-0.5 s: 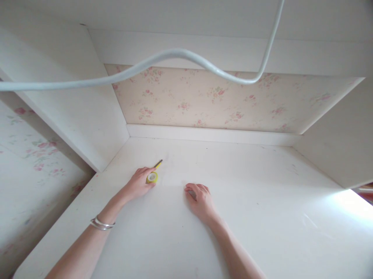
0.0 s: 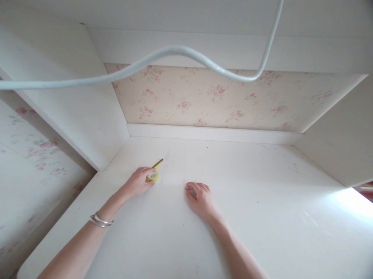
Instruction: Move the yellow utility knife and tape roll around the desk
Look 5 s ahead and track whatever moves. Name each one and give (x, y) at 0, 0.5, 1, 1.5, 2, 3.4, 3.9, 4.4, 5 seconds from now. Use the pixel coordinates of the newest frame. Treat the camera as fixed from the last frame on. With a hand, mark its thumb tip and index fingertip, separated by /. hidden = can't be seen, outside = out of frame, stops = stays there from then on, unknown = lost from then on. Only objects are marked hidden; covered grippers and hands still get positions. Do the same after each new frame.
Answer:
yellow utility knife: (154, 166) (152, 169) (152, 169) (155, 164) (153, 152) (150, 155) stops
yellowish clear tape roll: (152, 175) (150, 160) (157, 158) (157, 156) (154, 147) stops
yellowish clear tape roll: (153, 178) (152, 177) (152, 177) (155, 172) (153, 161) stops
left hand: (153, 181)/(157, 171) (153, 163)/(151, 159) (153, 167)/(156, 156) (156, 169)/(160, 158) (154, 158)/(157, 148) (199, 208)/(205, 206) stops

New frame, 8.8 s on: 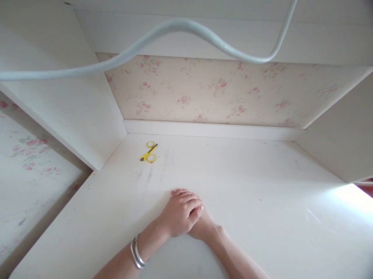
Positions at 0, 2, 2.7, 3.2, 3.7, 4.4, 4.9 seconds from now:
yellow utility knife: (149, 153) (149, 153) (152, 150) (175, 178) (181, 192) stops
yellowish clear tape roll: (150, 144) (150, 144) (151, 145) (170, 173) (176, 179) stops
yellowish clear tape roll: (152, 158) (152, 158) (152, 159) (183, 191) (190, 202) (194, 188) (193, 189)
left hand: (201, 208)/(206, 206) (191, 197)/(196, 194) (153, 155)/(155, 147) (178, 188)/(177, 175) (175, 186)/(179, 175) (176, 192)/(182, 177) (176, 186)/(176, 177)

